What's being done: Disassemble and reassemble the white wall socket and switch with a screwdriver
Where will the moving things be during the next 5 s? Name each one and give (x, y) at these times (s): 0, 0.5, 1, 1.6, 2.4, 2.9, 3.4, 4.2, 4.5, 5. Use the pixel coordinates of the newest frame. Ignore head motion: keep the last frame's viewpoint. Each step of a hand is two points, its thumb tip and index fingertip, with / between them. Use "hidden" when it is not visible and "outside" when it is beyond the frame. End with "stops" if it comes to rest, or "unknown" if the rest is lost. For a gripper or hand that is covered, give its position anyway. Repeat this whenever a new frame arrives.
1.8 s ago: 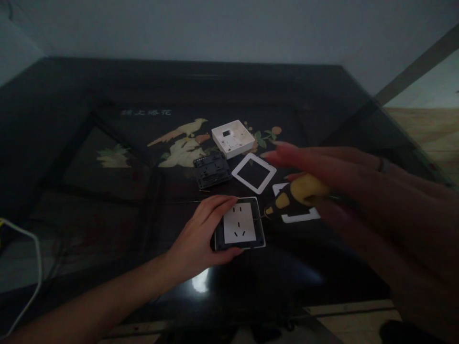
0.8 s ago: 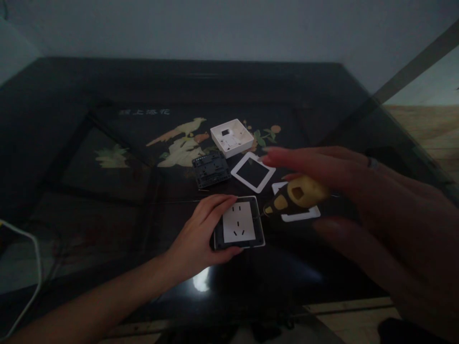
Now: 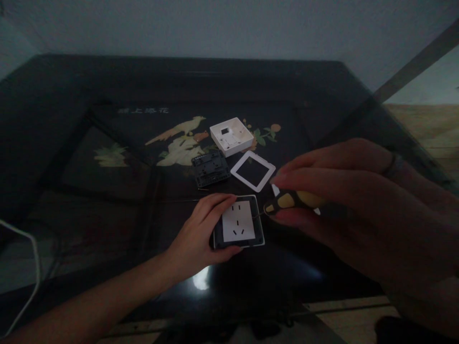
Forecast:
yellow and black screwdriver: (288, 201) (286, 202) (285, 198) (288, 199) (283, 195) (286, 196) (285, 196) (284, 169) (271, 185) (261, 187)
left hand: (236, 243)/(237, 199) (236, 244)/(238, 200) (237, 243)/(238, 200) (237, 245)/(238, 201) (237, 245)/(237, 200) (236, 243)/(239, 199) (237, 245)/(238, 200) (232, 233)/(233, 194) (224, 213)/(232, 194) (219, 209)/(230, 195)
right hand: (279, 205)/(268, 183) (290, 205)/(272, 184) (289, 195)/(271, 177) (272, 193)/(282, 185) (290, 202)/(265, 170) (272, 198)/(264, 178) (295, 205)/(269, 164) (279, 171)/(262, 167) (278, 187)/(259, 189) (279, 197)/(255, 195)

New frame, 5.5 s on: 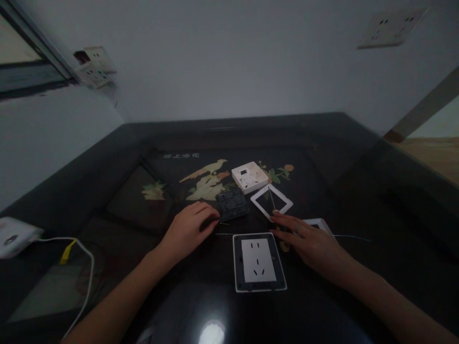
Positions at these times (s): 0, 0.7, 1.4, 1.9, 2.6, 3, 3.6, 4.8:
left hand: (214, 219)/(218, 219) (219, 227)/(220, 228) (240, 252)/(245, 255) (242, 256)/(242, 257) (242, 257)/(246, 259) (239, 257)/(244, 262) (238, 252)/(242, 251) (247, 300)/(249, 234)
right hand: (298, 235)/(271, 232) (288, 239)/(272, 230) (266, 291)/(251, 246) stops

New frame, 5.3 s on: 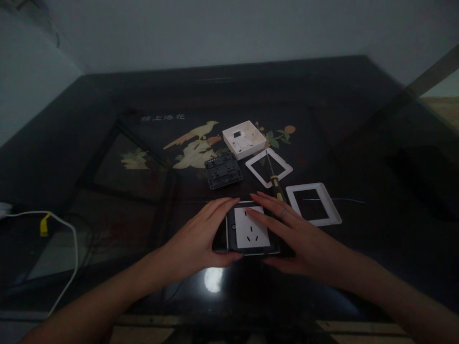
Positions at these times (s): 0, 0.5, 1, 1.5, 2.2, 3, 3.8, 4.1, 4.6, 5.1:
right hand: (268, 251)/(247, 212) (269, 249)/(250, 209) (267, 247)/(248, 208) (268, 255)/(249, 206) (267, 249)/(251, 211) (272, 256)/(254, 203) (273, 246)/(254, 209) (271, 246)/(254, 210) (274, 244)/(253, 213) (274, 252)/(255, 198)

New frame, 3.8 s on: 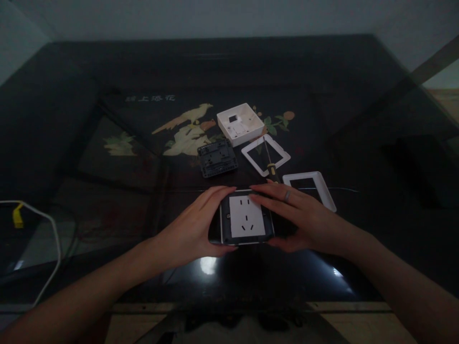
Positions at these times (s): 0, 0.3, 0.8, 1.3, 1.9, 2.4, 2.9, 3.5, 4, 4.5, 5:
yellow and black screwdriver: (272, 170) (272, 170) (272, 170) (272, 170) (272, 170) (272, 170) (272, 170) (272, 170) (280, 182) (279, 180) (158, 166)
left hand: (233, 245)/(238, 191) (234, 243)/(239, 191) (235, 249)/(237, 190) (237, 244)/(240, 190) (237, 243)/(240, 192) (238, 244)/(238, 192) (233, 249)/(237, 189) (234, 255)/(239, 186) (273, 173)/(284, 177) (278, 169)/(282, 177) (163, 165)/(89, 95)
right hand: (268, 235)/(250, 198) (266, 235)/(249, 199) (268, 233)/(249, 202) (268, 241)/(251, 187) (269, 241)/(251, 193) (268, 240)/(251, 192) (268, 247)/(250, 192) (268, 251)/(251, 194) (318, 158)/(304, 159) (325, 153)/(310, 157) (249, 258)/(238, 204)

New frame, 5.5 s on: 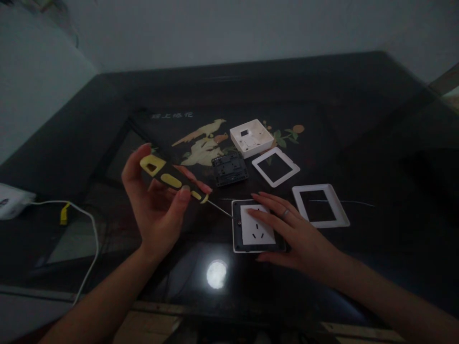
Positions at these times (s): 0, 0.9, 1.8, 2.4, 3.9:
yellow and black screwdriver: (182, 185) hidden (230, 212) (217, 195) (231, 215)

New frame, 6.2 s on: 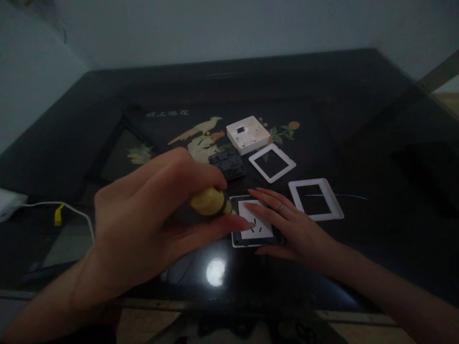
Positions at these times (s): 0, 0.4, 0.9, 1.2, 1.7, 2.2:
yellow and black screwdriver: (216, 203) (212, 196) (217, 187) (220, 196) (240, 215) (224, 193)
left hand: (245, 213)/(222, 192) (217, 214)/(241, 164) (226, 204)/(241, 142) (245, 210)/(244, 182) (251, 221)/(257, 200) (238, 202)/(236, 174)

